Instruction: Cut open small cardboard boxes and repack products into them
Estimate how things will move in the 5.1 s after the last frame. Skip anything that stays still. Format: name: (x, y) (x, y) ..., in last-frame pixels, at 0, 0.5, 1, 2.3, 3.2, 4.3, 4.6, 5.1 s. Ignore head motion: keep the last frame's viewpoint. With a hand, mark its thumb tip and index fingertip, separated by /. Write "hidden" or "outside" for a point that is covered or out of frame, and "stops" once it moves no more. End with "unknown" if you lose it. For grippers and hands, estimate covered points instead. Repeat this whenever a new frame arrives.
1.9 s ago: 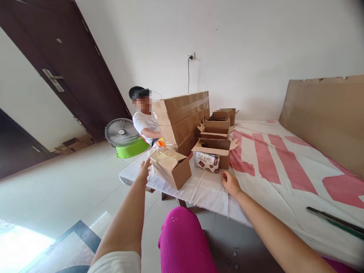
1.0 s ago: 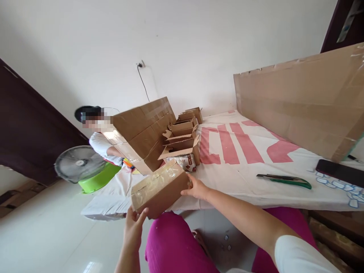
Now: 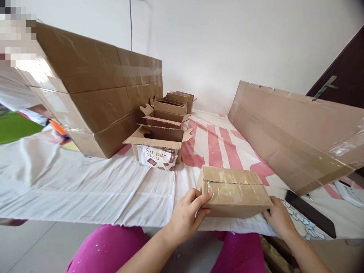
small taped cardboard box: (234, 192) (233, 193) (227, 195) stops
green utility knife: (271, 199) (275, 192) (229, 180) hidden (273, 217) stops
small sticker: hidden hidden hidden hidden (223, 237) (225, 238) (244, 236) hidden
left hand: (206, 208)/(212, 194) (205, 207)/(211, 194) (206, 206)/(212, 193) (189, 187)/(189, 181) (220, 239)/(222, 239) (221, 237)/(223, 237) (232, 253)/(229, 250) (227, 256)/(230, 259)
right hand: (263, 205)/(259, 200) (271, 191)/(271, 183) (239, 181)/(221, 176) (260, 201)/(256, 194) (229, 245)/(225, 243) (230, 237)/(227, 236) (253, 240)/(250, 234) outside

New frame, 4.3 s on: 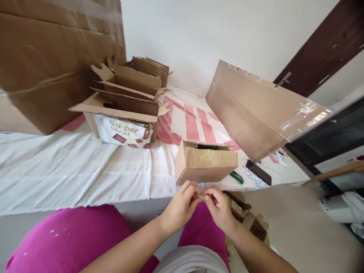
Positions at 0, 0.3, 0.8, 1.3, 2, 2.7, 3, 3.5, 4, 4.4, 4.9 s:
small taped cardboard box: (206, 163) (206, 163) (206, 163) (206, 163) (192, 173) (208, 186) (210, 186) (201, 179) (204, 178) (202, 175) (182, 171)
yellow snack box: hidden hidden hidden hidden (190, 166) (190, 166) (190, 166) (190, 166) (199, 167) (200, 163) (220, 137)
small sticker: (202, 196) (216, 194) hidden hidden hidden hidden hidden hidden hidden hidden hidden
left hand: (199, 197)/(201, 196) (208, 205)/(205, 204) (203, 209)/(206, 210) (195, 196)/(199, 194) (165, 171)/(165, 156) (188, 194)/(190, 195) (187, 198)/(192, 205) (183, 190)/(189, 187) (189, 193)/(188, 189) (188, 198)/(187, 189) (147, 184)/(150, 181)
right hand: (206, 195)/(203, 195) (223, 195)/(221, 192) (232, 234)/(234, 236) (239, 203)/(239, 205) (224, 196)/(221, 186) (229, 195)/(229, 191) (234, 196)/(233, 194) (241, 187)/(236, 180) (208, 172)/(200, 168) (203, 174)/(199, 159) (232, 149)/(239, 136)

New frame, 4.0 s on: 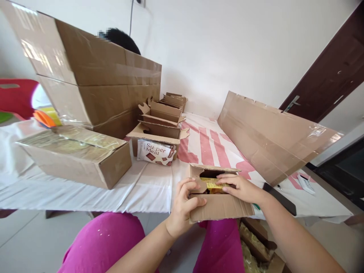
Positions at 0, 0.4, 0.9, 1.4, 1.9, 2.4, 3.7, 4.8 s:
small taped cardboard box: (219, 195) (217, 192) (200, 187) (151, 168) (152, 171) (152, 171) (152, 171) (162, 156)
yellow snack box: (214, 184) (215, 180) (232, 157) (217, 181) (210, 185) (209, 184) (213, 173) (212, 173)
open cardboard box: (156, 140) (156, 140) (156, 140) (156, 140) (156, 140) (156, 140) (156, 140) (170, 127)
left hand: (206, 207)/(206, 203) (206, 211)/(205, 202) (175, 193)/(177, 192) (117, 179)/(102, 168) (193, 216)/(205, 208) (196, 197)/(191, 178) (183, 197)/(182, 193) (165, 174)/(152, 171)
right hand: (222, 189)/(215, 185) (217, 191)/(214, 177) (243, 168)/(249, 157) (226, 182)/(233, 172) (211, 194)/(215, 183) (215, 199)/(217, 183) (218, 180)/(218, 172) (216, 179)/(216, 171)

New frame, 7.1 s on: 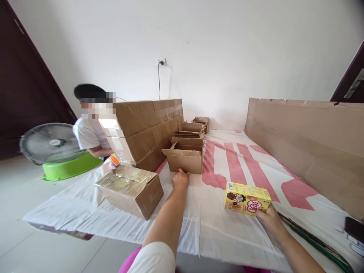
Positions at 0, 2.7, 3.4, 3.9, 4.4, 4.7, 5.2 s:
small taped cardboard box: (185, 157) (176, 155) stops
small taped cardboard box: (131, 190) (226, 197) (222, 201) (222, 199) (225, 197) (226, 199) (226, 204)
green utility knife: (316, 243) (316, 243) (316, 243) (316, 243) (289, 223) (292, 214) (201, 185)
yellow snack box: (247, 199) (173, 168) stops
left hand: (188, 173)/(180, 172) (192, 202)/(194, 205) (153, 199)/(147, 195) (196, 193)/(192, 187) (197, 191)/(195, 194) (197, 194)/(195, 196) (196, 190)/(195, 196)

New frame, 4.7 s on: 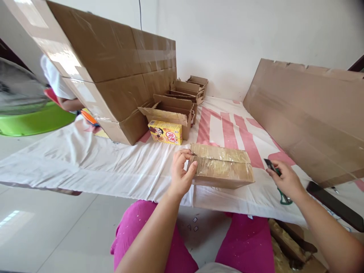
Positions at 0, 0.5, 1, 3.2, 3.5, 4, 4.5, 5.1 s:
small taped cardboard box: (221, 165) (220, 170) (220, 168) (232, 170) (232, 170) (234, 172) (233, 177) (248, 179)
green utility knife: (278, 180) (203, 152) (207, 153) (280, 195) stops
small white sticker: (188, 162) (188, 162) (188, 162) (188, 162) (188, 162) (207, 166) (200, 164) (276, 202)
left hand: (196, 160)/(193, 162) (194, 157)/(192, 162) (195, 157)/(193, 162) (197, 167)/(200, 165) (194, 163)/(195, 160) (204, 169)/(204, 167) (197, 166)/(192, 164) (229, 201)/(235, 204)
right hand: (268, 168)/(268, 163) (207, 154)/(206, 153) (214, 156)/(210, 156) (269, 162)/(265, 161) (248, 186)/(245, 171) (238, 186)/(237, 170) (246, 204)/(249, 175) (277, 200)/(279, 203)

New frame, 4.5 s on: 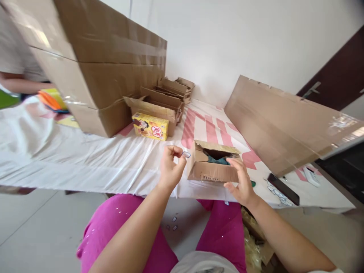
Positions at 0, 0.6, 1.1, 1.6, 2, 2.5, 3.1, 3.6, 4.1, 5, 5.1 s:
small taped cardboard box: (215, 163) (227, 161) (227, 161) (224, 163) (218, 165) (213, 169) (218, 167) (215, 166) (221, 165) (227, 171) (228, 174)
small white sticker: (187, 155) (247, 185) hidden hidden hidden hidden hidden hidden hidden hidden hidden
left hand: (184, 155)/(180, 153) (211, 183)/(217, 182) (200, 164)/(200, 160) (198, 165)/(205, 161) (198, 167)/(206, 162) (197, 166)/(202, 162) (198, 165)/(197, 154) (195, 165)/(195, 156) (206, 174)/(195, 145) (209, 187)/(205, 151) (209, 190)/(206, 151)
right hand: (224, 184)/(227, 161) (247, 183)/(248, 186) (270, 195)/(271, 200) (267, 180)/(267, 180) (209, 166)/(207, 169) (196, 167)/(193, 146) (198, 157)/(199, 160) (189, 165)/(185, 149) (204, 158)/(202, 158) (222, 193)/(229, 186) (222, 196)/(229, 189)

